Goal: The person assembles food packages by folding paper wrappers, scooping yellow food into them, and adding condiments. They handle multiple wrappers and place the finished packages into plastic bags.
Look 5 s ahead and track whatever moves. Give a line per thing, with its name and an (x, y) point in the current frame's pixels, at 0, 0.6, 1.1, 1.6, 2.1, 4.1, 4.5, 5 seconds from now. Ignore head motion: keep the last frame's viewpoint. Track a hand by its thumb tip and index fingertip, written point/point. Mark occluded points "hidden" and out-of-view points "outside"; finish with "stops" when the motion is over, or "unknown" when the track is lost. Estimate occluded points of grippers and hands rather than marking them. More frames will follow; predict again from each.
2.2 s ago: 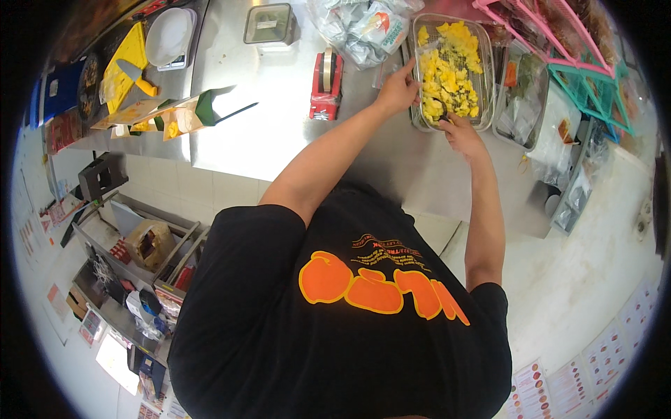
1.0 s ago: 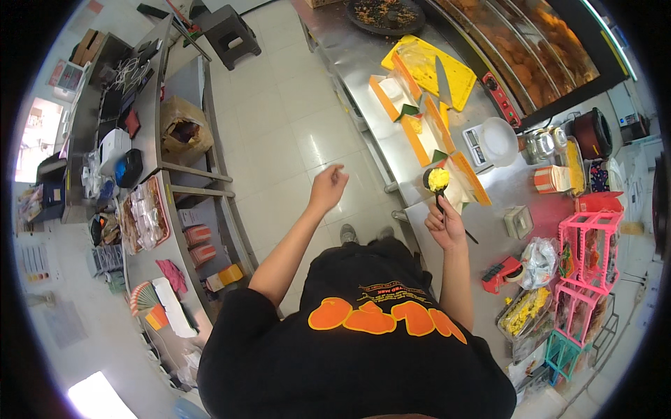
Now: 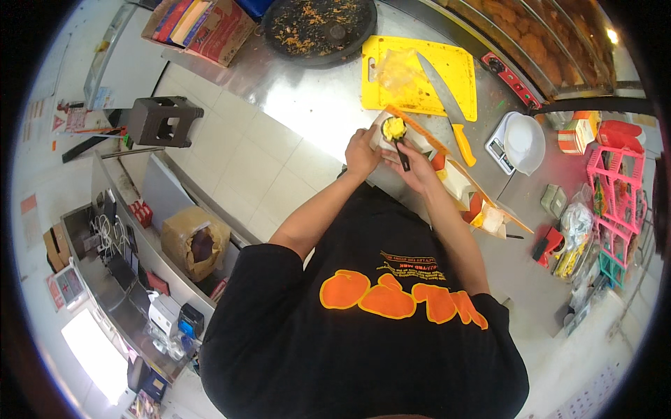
black plastic scoop: (397, 138) (402, 143) (391, 140) (415, 178) (464, 290) (576, 261) stops
white printed order receipt: hidden hidden hidden hidden (463, 234) (582, 212) (620, 241) (621, 248)
clear packet of green condiment: hidden hidden hidden hidden hidden hidden (584, 251) (596, 268)
left hand: (378, 148)/(374, 127) (384, 148)/(383, 133) (380, 147)/(378, 128) (374, 147)/(366, 124) (456, 248)/(468, 235) (579, 222)/(580, 213) (624, 242)/(622, 226) (625, 252)/(623, 231)
right hand: (399, 143)/(392, 135) (403, 150)/(405, 143) (398, 160)/(404, 143) (412, 195)/(412, 186) (451, 293)/(453, 286) (576, 255)/(579, 253) (576, 259)/(579, 256) (594, 267)/(598, 270)

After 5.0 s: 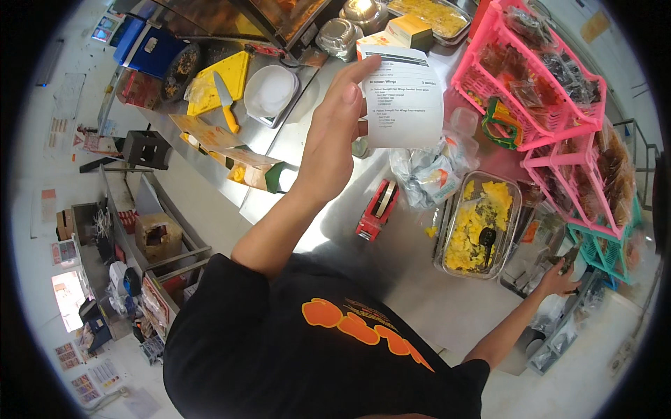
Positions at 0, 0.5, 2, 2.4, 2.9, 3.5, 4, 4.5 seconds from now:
orange paper food box: (216, 146) (216, 146) (216, 146) (216, 146) (216, 146) (216, 146) (235, 137) (225, 135)
white printed order receipt: (402, 100) (393, 109) (220, 192) (208, 192) (193, 166) (198, 188) (239, 272) (227, 253)
clear packet of green condiment: hidden hidden (266, 183) (230, 188) (193, 149) (190, 125) stops
clear packet of green condiment: hidden hidden hidden hidden (232, 197) (224, 185) (227, 120) (211, 128)
clear packet of green condiment: (568, 260) (587, 285) (261, 164) (246, 164) (245, 160) (245, 160) hidden hidden
left hand: (347, 81)/(379, 64) (357, 95)/(386, 70) (220, 188)/(229, 189) (219, 198)/(221, 190) (194, 152)/(197, 156) (205, 187)/(203, 186) (239, 269)/(239, 272) (228, 252)/(228, 253)
right hand: (563, 259)/(575, 263) (583, 280)/(590, 290) (262, 173)/(276, 165) (240, 173)/(255, 171) (235, 192)/(248, 182) (232, 181)/(239, 174) (230, 120)/(240, 117) (220, 132)/(225, 124)

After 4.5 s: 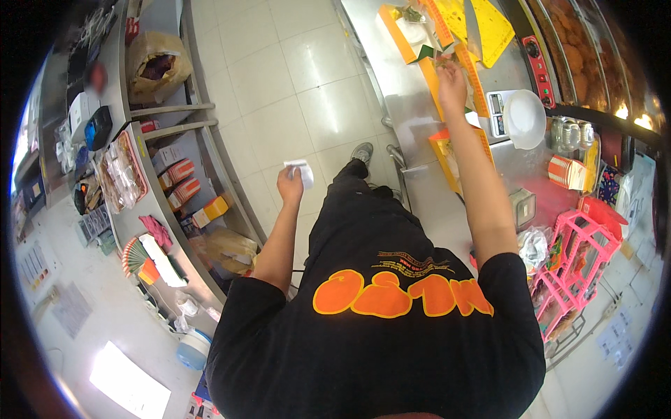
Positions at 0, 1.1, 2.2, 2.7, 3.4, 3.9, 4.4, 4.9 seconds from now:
orange paper food box: (449, 157) (449, 157) (470, 151) (465, 149) stops
white printed order receipt: (301, 173) (536, 244) (418, 143) (424, 147) stops
left hand: (298, 169)/(290, 166) (501, 247)/(541, 211) (404, 147)/(415, 119) (405, 143)/(409, 116) (394, 106)/(381, 68) (391, 107)/(374, 66) (382, 94)/(368, 57) (375, 107)/(349, 82)
right hand: (438, 67)/(444, 61) (480, 240)/(483, 232) (443, 155)/(445, 155) (448, 159)/(449, 161) (443, 244)/(453, 253) (442, 242)/(453, 251) (442, 246)/(441, 248) (489, 307)/(488, 305)

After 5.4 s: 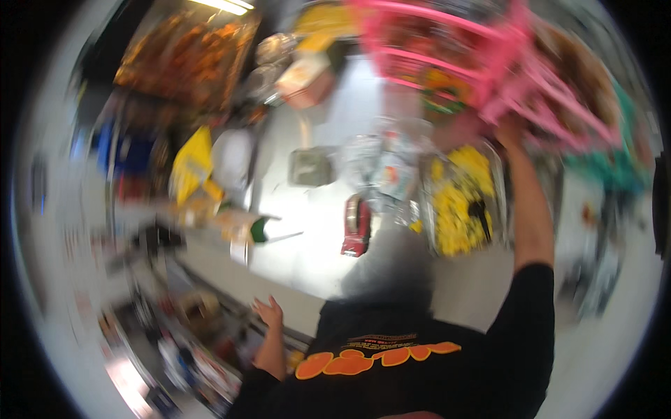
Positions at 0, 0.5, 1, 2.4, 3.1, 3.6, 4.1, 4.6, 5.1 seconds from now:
small red and yellow sachet: hidden hidden hidden (223, 250) (185, 212) hidden hidden hidden hidden
black pen: (285, 237) (285, 237) (285, 237) (285, 237) (285, 237) (285, 237) (302, 223) (305, 220) (315, 222)
left hand: (271, 296)/(254, 297) (291, 298)/(272, 298) (312, 296)/(305, 293) (217, 255)/(228, 259) (185, 212)/(183, 212) (234, 256)/(223, 255) (267, 278)/(268, 273) (270, 276)/(271, 273) (276, 260)/(279, 259)
right hand: (493, 125)/(498, 117) (502, 112)/(507, 108) (536, 174)/(540, 172) (278, 260)/(281, 251) (277, 265)/(283, 259) (314, 243)/(314, 227) (326, 236)/(323, 225) (319, 237)/(320, 232) (317, 240)/(320, 234)

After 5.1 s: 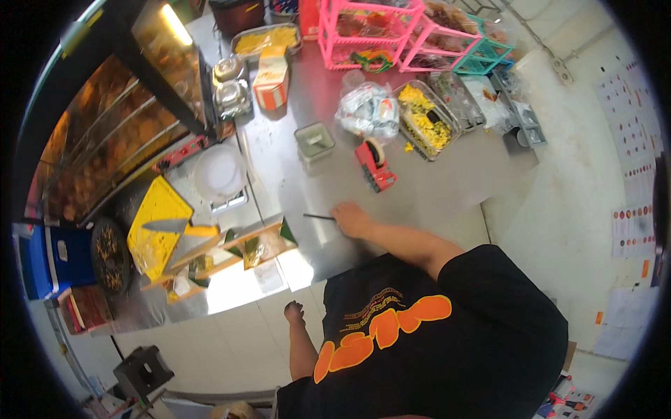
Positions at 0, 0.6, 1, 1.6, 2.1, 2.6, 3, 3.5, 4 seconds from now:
black pen: (320, 217) (331, 191) stops
left hand: (295, 301)/(295, 300) (283, 293)/(275, 315) (380, 49)/(372, 42) (363, 38)/(363, 35) (369, 45)/(375, 38) (368, 32)/(370, 26) (358, 25)/(355, 25) (360, 33)/(359, 27) (349, 29)/(342, 31)
right hand: (338, 222)/(337, 217) (419, 180)/(415, 171) (455, 164)/(462, 151) stops

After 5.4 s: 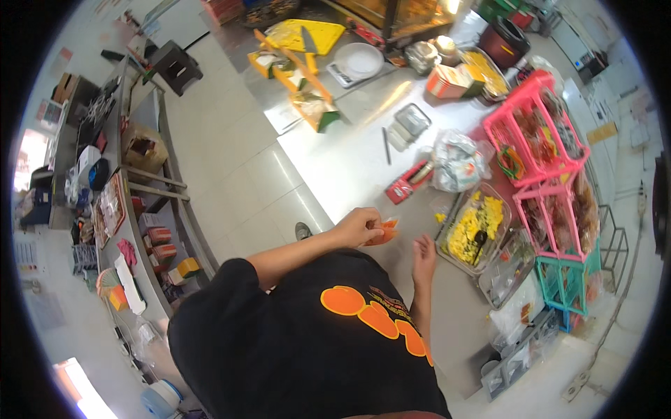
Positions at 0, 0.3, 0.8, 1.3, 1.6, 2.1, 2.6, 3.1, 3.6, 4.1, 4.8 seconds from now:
clear packet of red sauce: (382, 235) (303, 192) (313, 102) stops
clear packet of red sauce: (386, 225) (301, 176) (235, 140) (252, 95) (274, 88) (297, 78) (286, 73) (287, 71) stops
left hand: (384, 235)/(380, 231) (296, 177)/(291, 177) (231, 144)/(230, 143) (247, 99)/(248, 96) (267, 85)/(271, 83) (295, 59)/(302, 59) (305, 58)/(306, 61) (300, 57)/(305, 59) (277, 52)/(288, 46) (239, 119)/(264, 122) (209, 263)/(223, 286)
right hand: (420, 247)/(428, 240) (317, 188)/(318, 184) (312, 103)/(314, 102) (307, 110)/(310, 107) (282, 93)/(287, 95) (296, 79)/(301, 83) (291, 73)/(298, 73) (276, 68)/(291, 65) (283, 90)/(290, 96) (257, 121)/(272, 103) (259, 272)/(273, 278)

